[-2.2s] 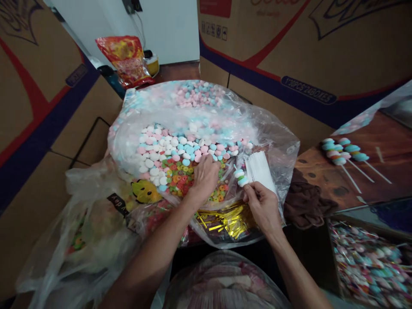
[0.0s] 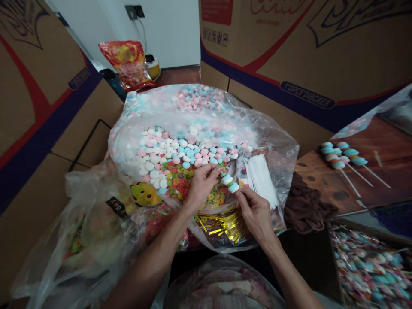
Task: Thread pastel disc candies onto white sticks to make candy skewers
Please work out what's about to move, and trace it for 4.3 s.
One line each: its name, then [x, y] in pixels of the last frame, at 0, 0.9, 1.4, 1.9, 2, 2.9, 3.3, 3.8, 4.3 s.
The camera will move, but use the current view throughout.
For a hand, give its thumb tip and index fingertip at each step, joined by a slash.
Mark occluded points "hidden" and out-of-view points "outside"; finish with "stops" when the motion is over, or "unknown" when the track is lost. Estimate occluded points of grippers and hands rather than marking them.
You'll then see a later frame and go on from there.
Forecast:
candy skewer on white stick: [234, 187] [241, 176] [241, 181] [242, 184] [240, 184] [233, 189] [232, 190] stops
white pastel disc candy: [227, 179] [238, 170] [238, 177] [239, 178] [237, 178] [228, 181] stops
orange ring candy: [221, 170] [236, 166] [236, 172] [237, 173] [235, 173] [224, 177] [225, 179] hidden hidden
left hand: [223, 167]/[223, 171] [227, 156]/[231, 158] [225, 159]/[228, 157] [226, 158]/[230, 156] [220, 160]/[224, 158] [221, 166]/[221, 162] [219, 168]/[220, 163] [219, 172]/[224, 166] [220, 171]/[226, 166]
right hand: [237, 192]/[236, 200] [243, 183]/[243, 193] [243, 188]/[242, 198] [245, 190]/[244, 202] [244, 191]/[244, 202] [237, 195]/[234, 202] [236, 195]/[234, 203] [235, 195]/[234, 203] [233, 192]/[233, 202]

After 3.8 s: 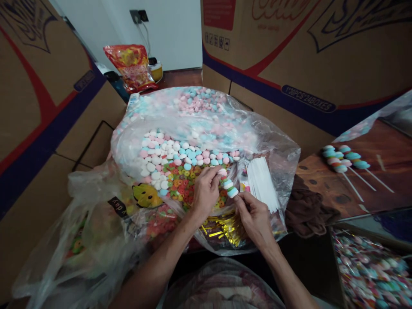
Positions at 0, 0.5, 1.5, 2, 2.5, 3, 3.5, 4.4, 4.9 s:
candy skewer on white stick: [232, 191] [231, 190] [232, 185] [347, 172] [327, 169] stops
candy skewer on white stick: hidden hidden hidden hidden hidden hidden [264, 185] [241, 181] [236, 183]
white pastel disc candy: [228, 184] [228, 183] [227, 179] [343, 165] hidden hidden hidden hidden hidden
pink disc candy: [222, 173] [224, 173] [223, 171] [340, 156] hidden hidden hidden hidden hidden
left hand: [220, 174]/[225, 168] [221, 173]/[227, 168] [221, 171]/[221, 166] [215, 169]/[212, 164] [209, 168]/[213, 166] [212, 169]/[213, 167] [218, 172]/[221, 171] [219, 171]/[229, 167] [224, 169]/[228, 164]
right hand: [236, 197]/[235, 205] [234, 194]/[234, 205] [240, 196]/[232, 196] [349, 180]/[336, 185] [310, 177]/[309, 168] [258, 182]/[259, 186] [265, 183]/[260, 184] [247, 193]/[243, 195] [240, 191]/[236, 192]

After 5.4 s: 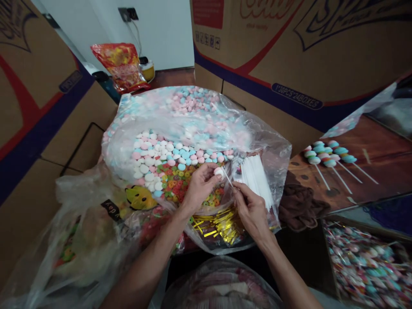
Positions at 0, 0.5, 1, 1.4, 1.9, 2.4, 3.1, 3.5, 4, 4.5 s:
candy skewer on white stick: [229, 180] [225, 184] [225, 186] [223, 186] [237, 183] [234, 183] [231, 184] [231, 187] [229, 187] [231, 185]
pink and white disc candy: [219, 173] [214, 170] [215, 172] [217, 174] [235, 182] [233, 182] [230, 183] [230, 186] [229, 188] [231, 184]
yellow-green ring candy: hidden hidden hidden hidden hidden hidden [218, 170] [219, 176] [226, 184] [228, 179]
left hand: [224, 174]/[220, 168] [217, 171]/[215, 163] [217, 174]/[217, 166] [218, 177]/[221, 171] [218, 169]/[225, 170] [216, 173]/[219, 176] [223, 169]/[222, 171] [222, 177]/[220, 177] [232, 184]/[226, 188] [203, 162]/[211, 159]
right hand: [234, 190]/[228, 185] [231, 195]/[225, 190] [230, 193]/[225, 195] [224, 189]/[223, 197] [238, 187]/[238, 197] [237, 189]/[236, 199] [236, 191]/[232, 196] [238, 194]/[233, 195] [232, 192]/[230, 200] [233, 189]/[234, 199]

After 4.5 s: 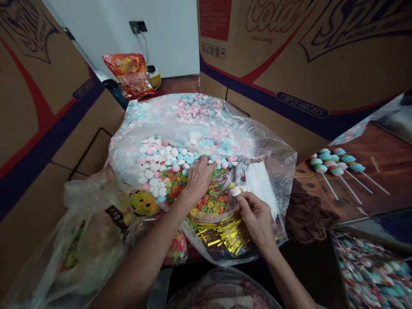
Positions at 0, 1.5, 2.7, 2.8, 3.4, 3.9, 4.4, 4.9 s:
candy skewer on white stick: [236, 192] [243, 191] [234, 193] [234, 193] [233, 193] [231, 191] [247, 190] [243, 191]
pink and white disc candy: [236, 191] [243, 191] [233, 192] [233, 192] [233, 193] [230, 190] [247, 190] [243, 191]
pink and white disc candy: hidden hidden [223, 173] [223, 173] [223, 175] [228, 180] [243, 180] [238, 182]
yellow-green ring candy: [232, 186] [241, 185] [229, 187] [229, 187] [229, 187] [237, 185] [245, 184] [240, 187]
left hand: [208, 168]/[215, 165] [225, 169]/[229, 165] [226, 174]/[226, 168] [226, 174]/[226, 168] [223, 176]/[225, 169] [225, 182]/[231, 176] [218, 174]/[224, 174] [219, 173]/[223, 174]
right hand: [238, 196]/[239, 206] [246, 196]/[244, 205] [239, 200]/[234, 205] [238, 200]/[235, 205] [238, 200]/[237, 209] [234, 195]/[234, 206] [247, 192]/[249, 205] [245, 196]/[246, 208]

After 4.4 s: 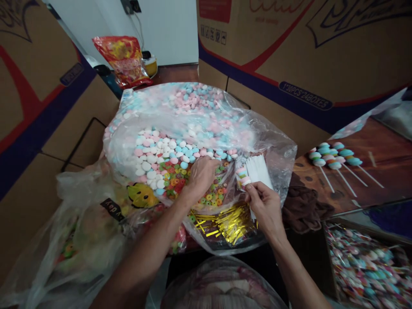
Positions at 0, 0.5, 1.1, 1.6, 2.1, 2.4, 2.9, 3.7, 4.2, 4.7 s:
candy skewer on white stick: [245, 182] [241, 184] [236, 185] [234, 186] [235, 185] [236, 185] [234, 184] [240, 185] [239, 188] [236, 192]
pink and white disc candy: [245, 182] [241, 184] [237, 185] [235, 186] [235, 185] [236, 185] [234, 184] [241, 185] [240, 190] [237, 193]
pink and white disc candy: [242, 173] [237, 174] [232, 177] [229, 177] [230, 177] [231, 178] [229, 175] [237, 176] [235, 180] [231, 184]
yellow-green ring candy: [243, 177] [239, 179] [234, 181] [232, 181] [232, 181] [233, 181] [231, 180] [239, 180] [237, 184] [234, 188]
left hand: [217, 166]/[222, 167] [217, 166]/[221, 167] [218, 172]/[224, 169] [219, 166]/[220, 163] [220, 167]/[225, 163] [225, 170]/[231, 168] [223, 166]/[224, 159] [205, 163]/[208, 161] [102, 243]/[107, 235] [136, 237]/[142, 224]
right hand: [246, 184]/[247, 197] [243, 188]/[244, 200] [239, 190]/[239, 200] [238, 191]/[237, 201] [238, 191]/[237, 199] [238, 190]/[239, 201] [237, 190]/[236, 197] [244, 190]/[243, 199] [242, 195]/[243, 202] [238, 198]/[240, 206]

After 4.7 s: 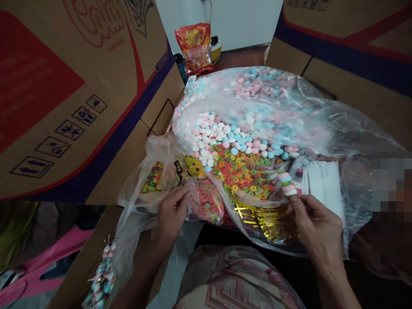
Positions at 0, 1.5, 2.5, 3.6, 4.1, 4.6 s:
candy skewer on white stick: [289, 189] [279, 184] [277, 185] [278, 187] [285, 181] [291, 181]
pink and white disc candy: [290, 191] [280, 186] [278, 186] [279, 189] [285, 182] [291, 183]
pink and white disc candy: [285, 179] [275, 174] [272, 175] [271, 178] [284, 175] [288, 173]
yellow-green ring candy: [287, 185] [278, 179] [275, 181] [275, 184] hidden hidden
green ring candy: hidden hidden [267, 159] [270, 165] [282, 168] [286, 167]
left hand: [188, 194]/[192, 186] [209, 193]/[213, 182] [264, 163]/[268, 158] [274, 168]/[267, 163] [290, 162]/[279, 162] [276, 147]/[284, 142]
right hand: [291, 195]/[289, 205] [283, 191]/[280, 199] [285, 193]/[277, 193] [285, 196]/[280, 201] [288, 186]/[282, 197] [295, 187]/[290, 199]

